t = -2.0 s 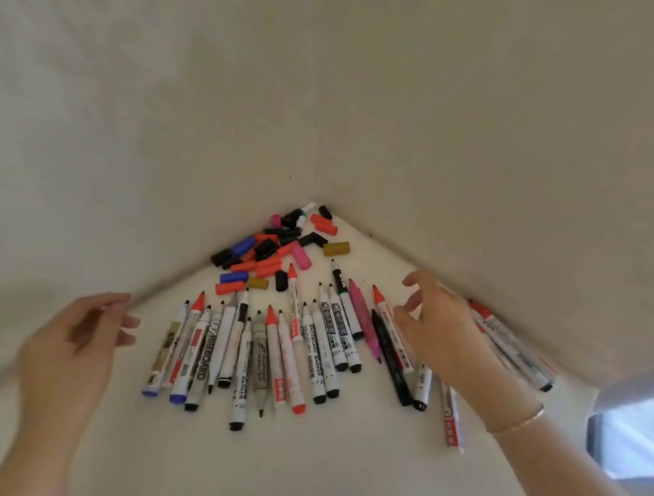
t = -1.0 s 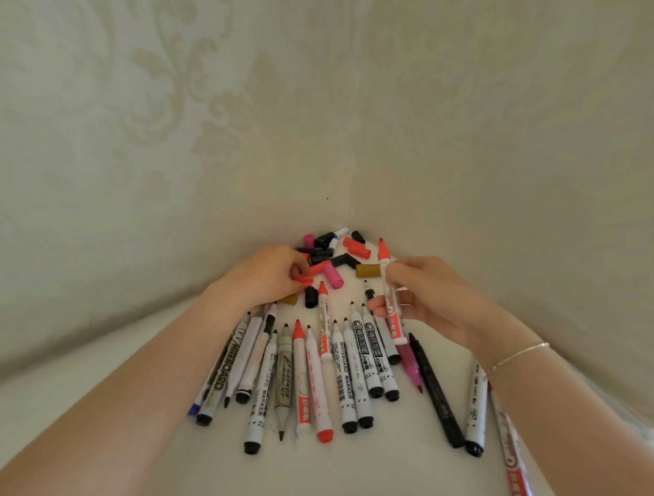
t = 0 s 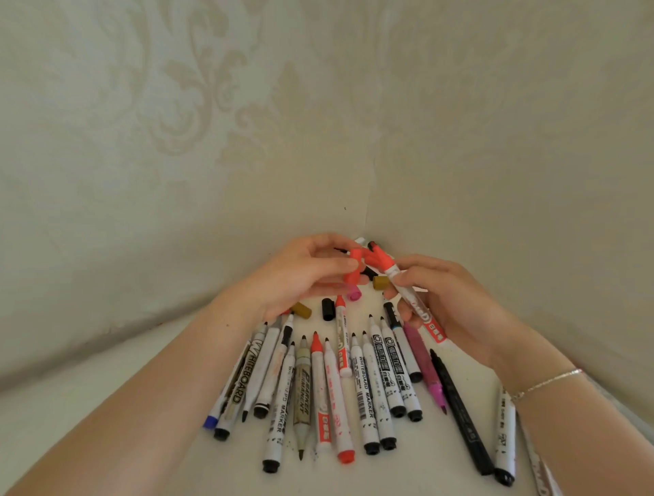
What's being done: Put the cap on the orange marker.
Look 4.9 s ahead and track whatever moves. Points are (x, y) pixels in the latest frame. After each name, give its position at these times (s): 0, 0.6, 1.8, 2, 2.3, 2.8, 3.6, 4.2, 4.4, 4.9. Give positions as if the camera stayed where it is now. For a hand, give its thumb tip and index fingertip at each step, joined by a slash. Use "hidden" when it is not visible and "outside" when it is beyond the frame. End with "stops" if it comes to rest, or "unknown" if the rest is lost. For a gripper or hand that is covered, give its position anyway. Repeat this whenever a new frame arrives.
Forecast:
white marker with orange tip: (409, 294) (415, 298) (401, 298) (429, 278) (440, 261) (457, 261) (451, 253) (445, 247) (435, 254) (404, 279)
orange-red cap: (354, 266) (360, 255) (337, 276) (334, 279) hidden hidden hidden hidden hidden hidden
orange-red cap: (370, 254) (370, 254) (370, 254) (370, 254) (372, 256) (378, 248) (391, 232) (395, 223) (391, 227) (368, 246)
left hand: (358, 266)/(365, 254) (358, 244)/(364, 239) (348, 280)/(346, 277) (325, 281)/(327, 279) (368, 252)/(377, 248) (387, 263)/(386, 256) (399, 241)/(407, 226) (408, 236)/(412, 241) (408, 241)/(408, 250) (392, 271)/(392, 279)
right hand: (390, 281)/(377, 277) (394, 290)/(380, 281) (382, 289)/(384, 292) (423, 283)/(412, 273) (435, 270)/(427, 256) (449, 268)/(440, 256) (438, 258)/(428, 247) (415, 249)/(410, 225) (411, 253)/(403, 227) (390, 284)/(397, 278)

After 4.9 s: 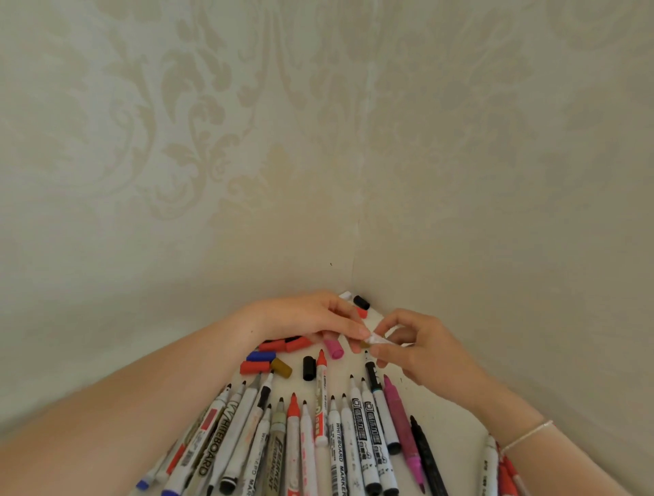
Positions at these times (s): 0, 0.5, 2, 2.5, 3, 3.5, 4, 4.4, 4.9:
white marker with orange tip: (380, 342) (412, 335) (414, 314) (399, 307) (385, 326) (356, 332) (347, 333) (347, 326) (315, 343)
orange-red cap: (346, 307) (330, 320) (359, 366) stops
orange-red cap: (363, 313) (363, 313) (389, 292) (362, 271) (345, 368) stops
orange-red cap: hidden hidden hidden hidden hidden (311, 324) (318, 318) (314, 307) (310, 296)
left hand: (369, 332)/(370, 341) (339, 327)/(349, 321) (396, 291)/(394, 288) (372, 274)/(370, 267) (325, 333)/(325, 324) (316, 335)/(317, 322) (329, 330)/(333, 320) (337, 312)/(335, 316) (312, 330)/(309, 337)
right hand: (367, 346)/(374, 339) (402, 338)/(398, 332) (404, 312)/(396, 292) (389, 300)/(381, 291) (375, 319)/(378, 316) (354, 335)/(345, 327) (342, 340)/(334, 330) (331, 330)/(334, 325) (298, 346)/(315, 346)

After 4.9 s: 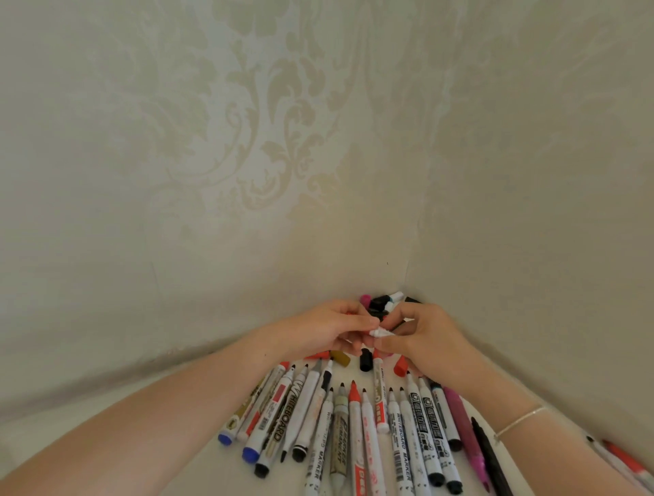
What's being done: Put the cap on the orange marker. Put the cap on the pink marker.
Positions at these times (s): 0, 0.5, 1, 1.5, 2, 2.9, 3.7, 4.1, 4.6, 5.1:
white marker with orange tip: (383, 333) (377, 322) (401, 321) (248, 353) stops
pink double-ended marker: (466, 436) (466, 436) (466, 436) (466, 436) (472, 428) (444, 348) (439, 348) (426, 350) (412, 328) (409, 317)
large pink cap: (385, 342) (385, 342) (385, 342) (385, 342) (385, 342) (392, 328) (403, 310) (393, 305) (387, 293) (383, 286)
orange-red cap: (379, 290) (376, 280) (373, 270) (285, 340) stops
left hand: (377, 322)/(374, 329) (374, 310)/(375, 319) (386, 281)/(384, 273) (270, 335)/(283, 332) (321, 315)/(323, 313) (396, 325)/(390, 323) (402, 305)/(413, 303) (424, 328)/(416, 317) (415, 315)/(406, 301) (407, 306)/(401, 295)
right hand: (367, 335)/(382, 336) (366, 325)/(373, 322) (391, 334)/(396, 323) (425, 356)/(412, 332) (455, 383)/(454, 371) (425, 311)/(455, 302) (405, 318)/(428, 299) (381, 333)/(418, 293) (405, 339)/(407, 336) (397, 324)/(405, 330)

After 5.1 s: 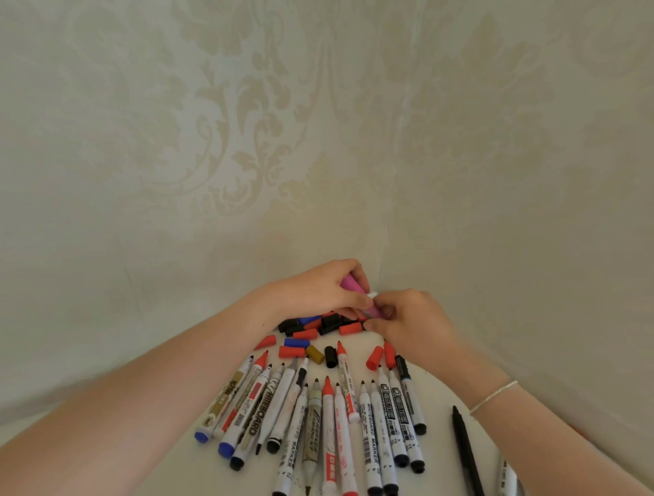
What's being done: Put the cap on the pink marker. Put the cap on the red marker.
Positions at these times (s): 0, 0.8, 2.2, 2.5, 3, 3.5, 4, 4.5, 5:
pink double-ended marker: (374, 311) (405, 287) (419, 269) (401, 274) (367, 285) (361, 276) (355, 283) (348, 311) (257, 342)
large pink cap: (352, 284) (413, 259) (459, 261) (438, 267) (398, 290) (391, 282) (383, 287) (331, 309) (289, 326)
small pink cap: hidden hidden (363, 281) (357, 286) (342, 282) (338, 271) (327, 287) (314, 304) (222, 358)
left hand: (373, 302)/(368, 292) (339, 309)/(348, 299) (367, 276)/(376, 279) (372, 278)/(384, 284) (352, 264)/(350, 283) (341, 250)/(343, 271) (344, 261)/(344, 283) (343, 311)/(349, 304) (249, 327)/(252, 324)
right hand: (364, 319)/(371, 324) (396, 295)/(400, 291) (406, 266)/(407, 264) (387, 267)/(389, 272) (367, 288)/(362, 279) (358, 274)/(353, 271) (349, 281)/(348, 282) (354, 311)/(353, 298) (343, 359)/(354, 352)

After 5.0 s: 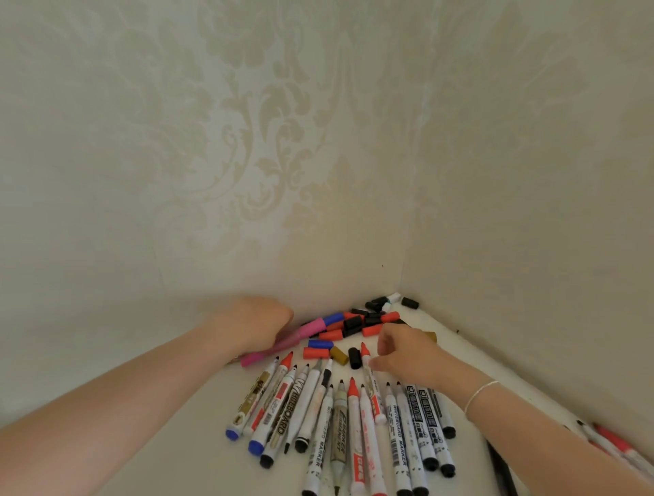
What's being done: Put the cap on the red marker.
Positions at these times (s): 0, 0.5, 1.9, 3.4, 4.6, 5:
white marker with red tip: (373, 384) (374, 379) (386, 332) (307, 313) (241, 342) (241, 342)
large pink cap: (313, 327) (305, 340) stops
orange-red cap: (398, 358) (398, 358) (398, 358) (398, 358) (386, 310) (391, 312)
red cap: (316, 353) (316, 353) (354, 292) (339, 281) (304, 330) (304, 330)
left hand: (274, 328)/(277, 325) (291, 338)/(289, 336) (355, 286)/(360, 287) (335, 295)/(336, 280) (378, 390)/(352, 384) (375, 401)/(363, 397)
right hand: (367, 360)/(379, 353) (361, 360)/(374, 348) (373, 322)/(372, 324) (392, 332)/(390, 317) (385, 317)/(379, 307) (390, 319)/(386, 310)

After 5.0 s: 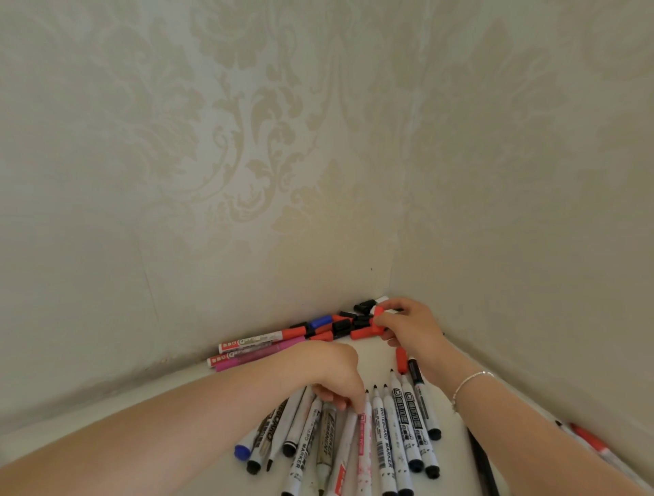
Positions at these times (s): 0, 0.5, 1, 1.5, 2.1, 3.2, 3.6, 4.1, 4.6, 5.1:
white marker with red tip and red label: (345, 445) (347, 360) (340, 346) (345, 314) (325, 324) (337, 317) (341, 315) (345, 317) (275, 342) (265, 356)
orange-red cap: (402, 360) (402, 360) (402, 360) (402, 360) (402, 360) (381, 298) (365, 301) (368, 302) (309, 324) (287, 355)
orange-red cap: (379, 315) (391, 294) (375, 298) (368, 297) (391, 345) (357, 379) stops
left hand: (363, 404)/(351, 400) (362, 320)/(357, 328) (367, 313)/(365, 318) (370, 301)/(362, 299) (339, 322)/(337, 332) (353, 313)/(353, 322) (360, 305)/(357, 322) (364, 303)/(365, 323) (299, 333)/(287, 332) (270, 357)/(273, 343)
right hand: (378, 323)/(374, 313) (392, 294)/(392, 282) (373, 300)/(373, 287) (373, 286)/(375, 287) (389, 329)/(390, 333) (385, 293)/(376, 290) (366, 295)/(368, 291) (365, 294)/(370, 295) (381, 320)/(378, 316) (390, 340)/(377, 330)

